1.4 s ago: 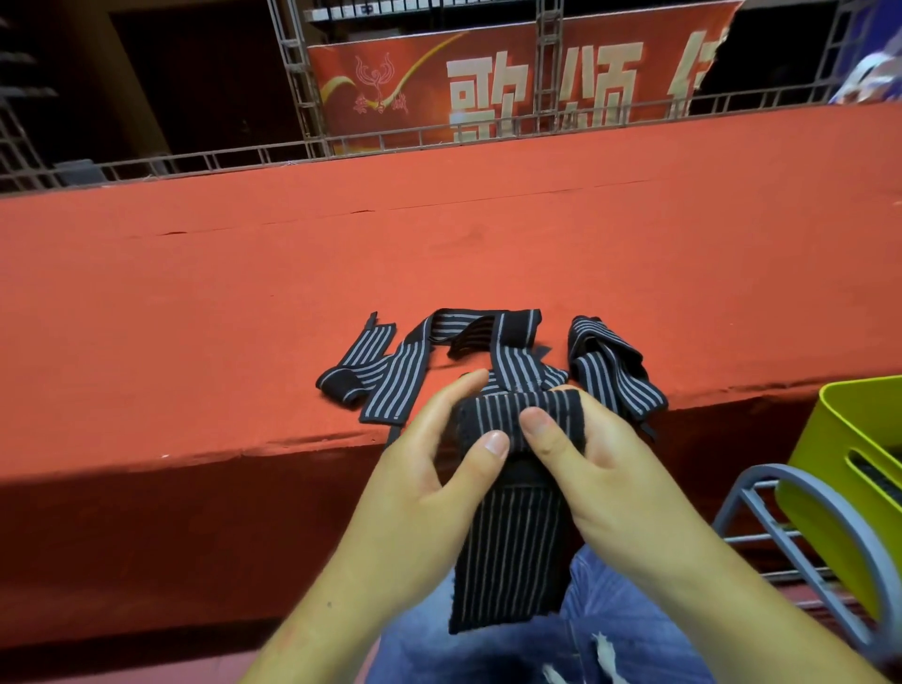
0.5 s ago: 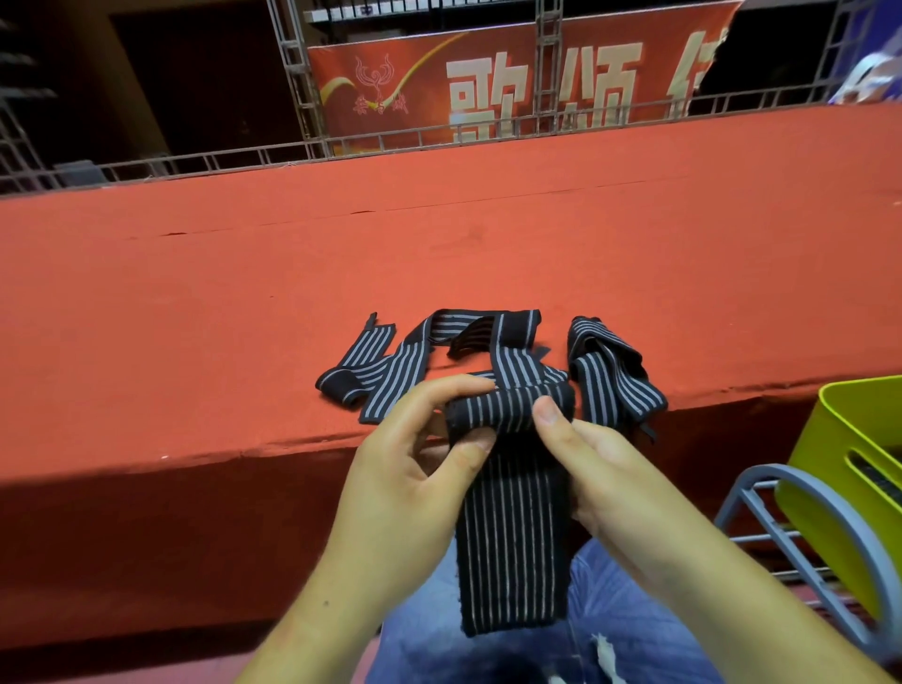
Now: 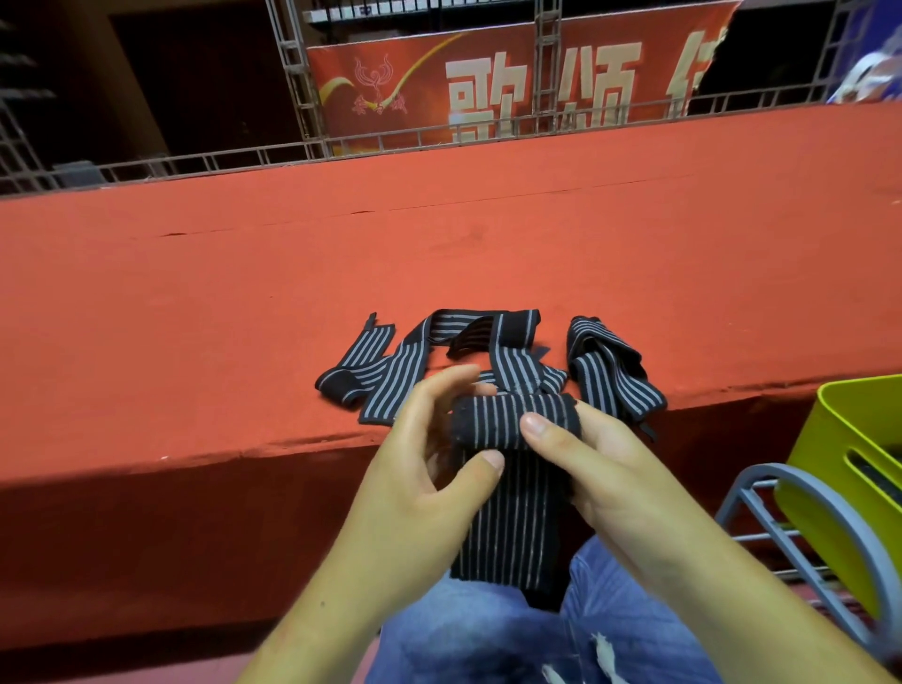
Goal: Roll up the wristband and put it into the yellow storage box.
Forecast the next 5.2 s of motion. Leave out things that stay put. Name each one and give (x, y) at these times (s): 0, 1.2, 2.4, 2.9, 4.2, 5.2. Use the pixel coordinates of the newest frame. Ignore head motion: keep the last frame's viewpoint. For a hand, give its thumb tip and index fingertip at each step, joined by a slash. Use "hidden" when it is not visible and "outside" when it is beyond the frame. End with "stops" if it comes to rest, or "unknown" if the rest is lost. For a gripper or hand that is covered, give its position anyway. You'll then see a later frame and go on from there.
black wristband with thin grey stripes: (514, 458) (523, 465) (521, 455) (517, 449) (520, 441) (544, 420)
left hand: (493, 455)/(490, 376) (506, 436)/(496, 371) (490, 433)/(494, 390) (492, 441)/(486, 369) (486, 428)/(491, 385) (499, 448)/(483, 428)
right hand: (518, 417)/(493, 412) (523, 414)/(508, 402) (518, 427)/(501, 410) (520, 415)/(498, 409) (535, 396)/(501, 411) (560, 400)/(533, 383)

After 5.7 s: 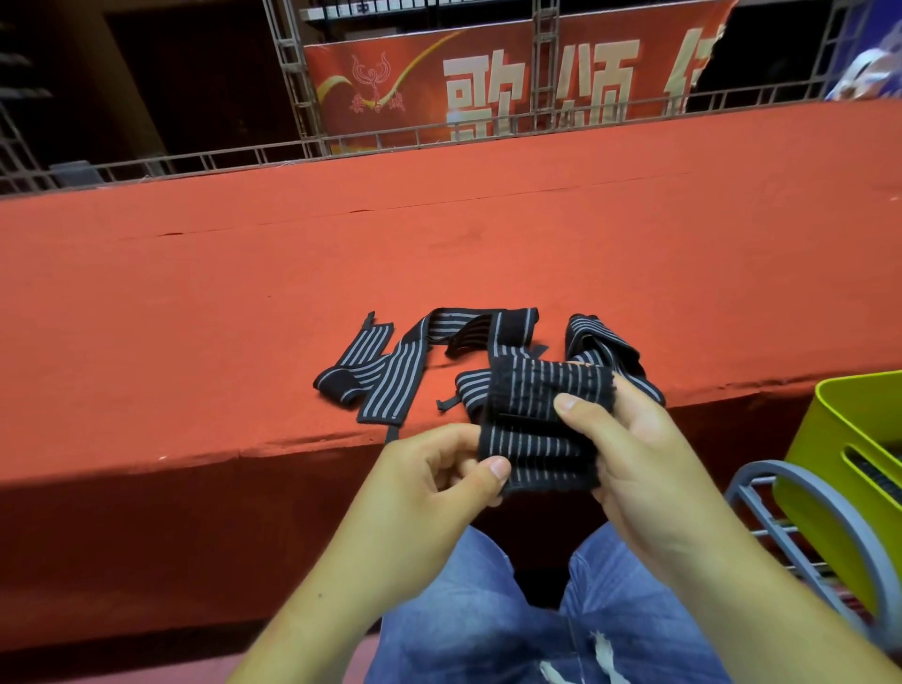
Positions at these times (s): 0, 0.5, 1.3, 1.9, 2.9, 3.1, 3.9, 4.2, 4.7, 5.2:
black wristband with thin grey stripes: (544, 420) (537, 423) (531, 420) (523, 424) (507, 442) (513, 443) (594, 414) (732, 379) outside outside
left hand: (501, 460)/(519, 460) (507, 472)/(519, 496) (529, 481)/(531, 523) (527, 511)/(556, 535) (477, 466)/(494, 405) (494, 465)/(499, 407) (568, 431)/(569, 377) (691, 395)/(696, 352) outside (873, 427)/(897, 416)
right hand: (562, 397)/(538, 381) (553, 401)/(532, 381) (549, 404)/(528, 387) (533, 406)/(527, 365) (518, 420)/(485, 412) (524, 446)/(504, 408) (594, 420)/(577, 371) (702, 406)/(690, 365) outside outside

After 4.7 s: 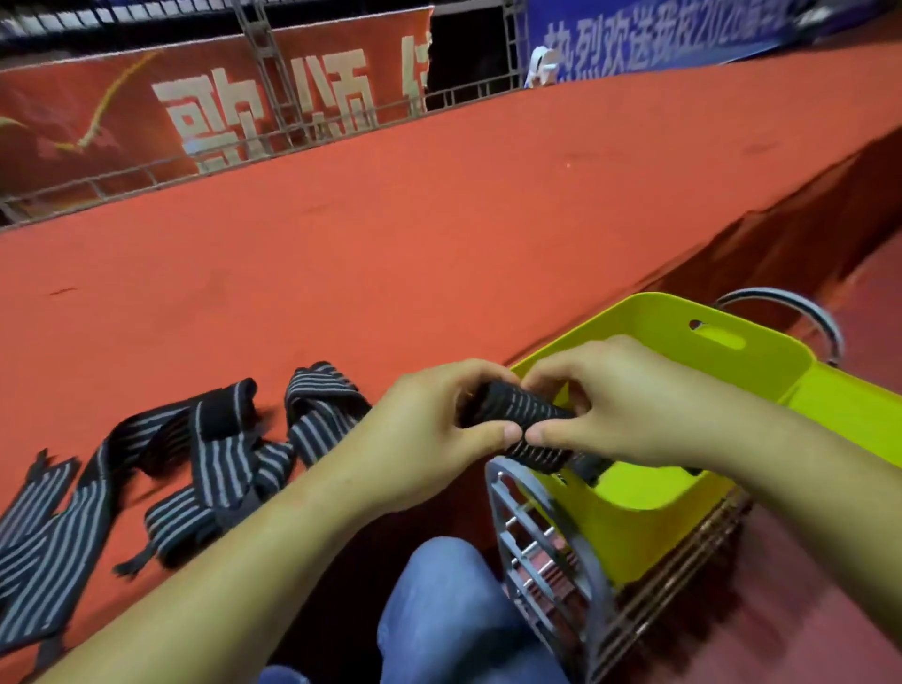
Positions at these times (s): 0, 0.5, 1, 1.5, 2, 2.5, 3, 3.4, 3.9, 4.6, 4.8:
black wristband with thin grey stripes: (519, 420) (668, 420) (665, 452) (660, 454) (626, 431) hidden hidden hidden hidden hidden hidden
black and grey striped wristband: (225, 454) (225, 454) (225, 454) (225, 454) (225, 454) (225, 454) (225, 454) (240, 448) (265, 446) (270, 458) (281, 450)
left hand: (517, 428)/(520, 384) (540, 413)/(552, 396) (542, 412)/(554, 404) (547, 412)/(558, 403) (469, 399)/(477, 381) (288, 466)/(291, 444) (247, 505)/(208, 461) (227, 490)/(213, 453) (221, 453)/(205, 436) (256, 487)/(213, 440) (262, 502)/(232, 441)
right hand: (524, 434)/(520, 407) (656, 415)/(676, 407) (662, 449)/(692, 453) (644, 445)/(651, 419) (570, 366)/(606, 381) (336, 430)/(345, 437) (305, 456)/(322, 421) (249, 471)/(261, 460) (275, 449)/(261, 451) (297, 482)/(272, 455) (304, 468)/(269, 439)

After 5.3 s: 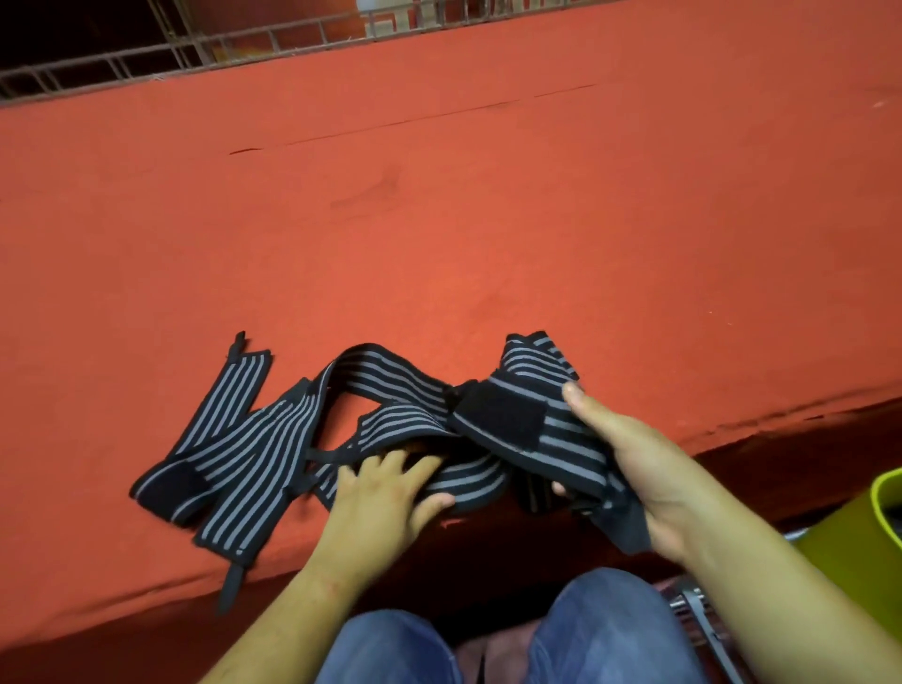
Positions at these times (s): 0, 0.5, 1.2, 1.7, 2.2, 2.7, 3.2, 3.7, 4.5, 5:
black and grey striped wristband: (533, 430) (521, 467) (516, 531) (510, 556) (520, 553) (533, 551) (475, 519) (470, 525) (474, 578) (503, 565)
black and grey striped wristband: (416, 451) (374, 453) (358, 468) stops
left hand: (444, 494)/(430, 471) (345, 447)/(352, 406) (454, 494)/(468, 453) (403, 473)/(422, 432) (421, 479)/(423, 447) (536, 549)/(523, 455) (407, 484)/(407, 449) (362, 494)/(365, 456) (484, 584)/(497, 508) (506, 585)/(515, 558)
right hand: (547, 398)/(524, 421) (541, 437)/(526, 442) (577, 570)/(508, 519) (582, 588)/(556, 558) unknown

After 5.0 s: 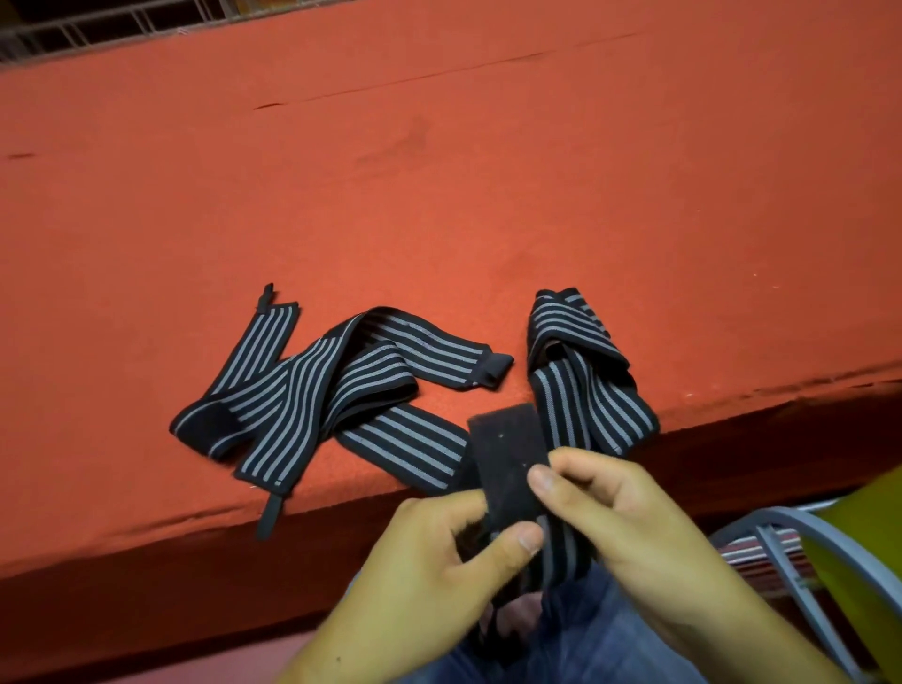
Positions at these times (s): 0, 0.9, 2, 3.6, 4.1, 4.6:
black and grey striped wristband: (528, 508) (570, 540) (570, 520) hidden outside outside
long black and grey striped wristband: (327, 350) (331, 356) (461, 417) hidden (505, 640) outside
left hand: (536, 519)/(543, 498) (251, 476)/(263, 454) (433, 437)/(435, 398) unknown
right hand: (522, 461)/(513, 491) (560, 447)/(513, 441) (569, 445)/(524, 435) unknown

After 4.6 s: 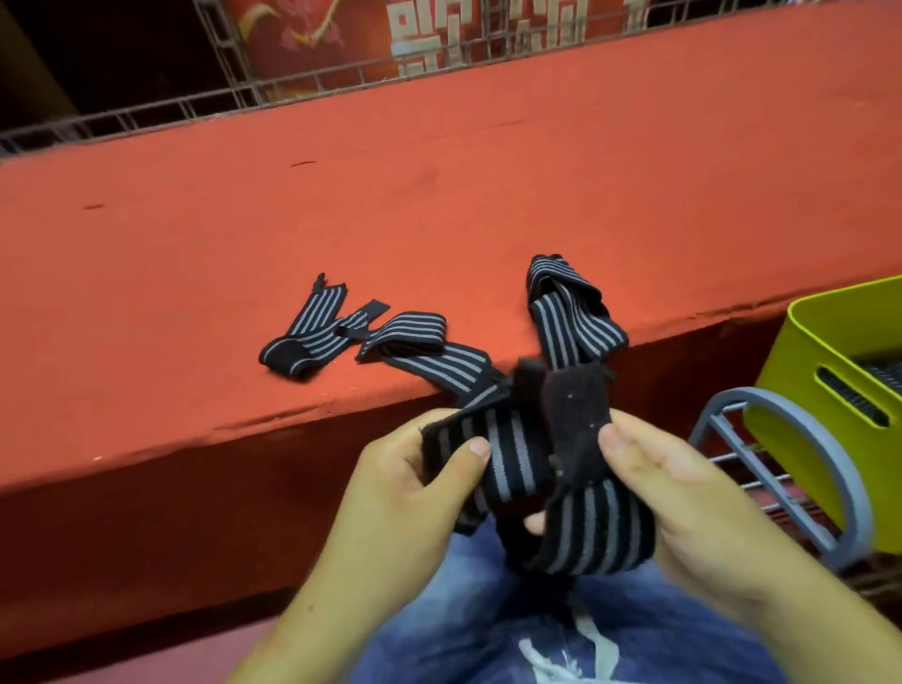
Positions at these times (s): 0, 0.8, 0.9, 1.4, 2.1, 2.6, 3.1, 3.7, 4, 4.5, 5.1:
black and grey striped wristband: (589, 508) (585, 511) (584, 510) (595, 416) (524, 357) (522, 363) (512, 364) (505, 369) (518, 374) (502, 363) (502, 452)
long black and grey striped wristband: (490, 451) (492, 504) (491, 504) (513, 484) (524, 461) (526, 462) (530, 464) (514, 462) (519, 466) (522, 502) (502, 510)
left hand: (478, 442)/(494, 443) (501, 453)/(506, 454) (510, 451)/(523, 442) (515, 446)/(515, 416) (534, 421)/(526, 395) (532, 421)/(527, 396) (541, 416)/(527, 401) (479, 379)/(479, 369) (472, 395)/(486, 401) (545, 422)/(539, 408) (505, 401)/(490, 336)
right hand: (589, 415)/(544, 416) (587, 428)/(537, 431) (591, 430)/(537, 430) (613, 343)/(569, 364) (543, 371)/(503, 391) (553, 372)/(500, 398) (546, 384)/(495, 398) (519, 410)/(486, 384) (537, 406)/(503, 389) (500, 431)/(492, 427) (508, 463)/(485, 453)

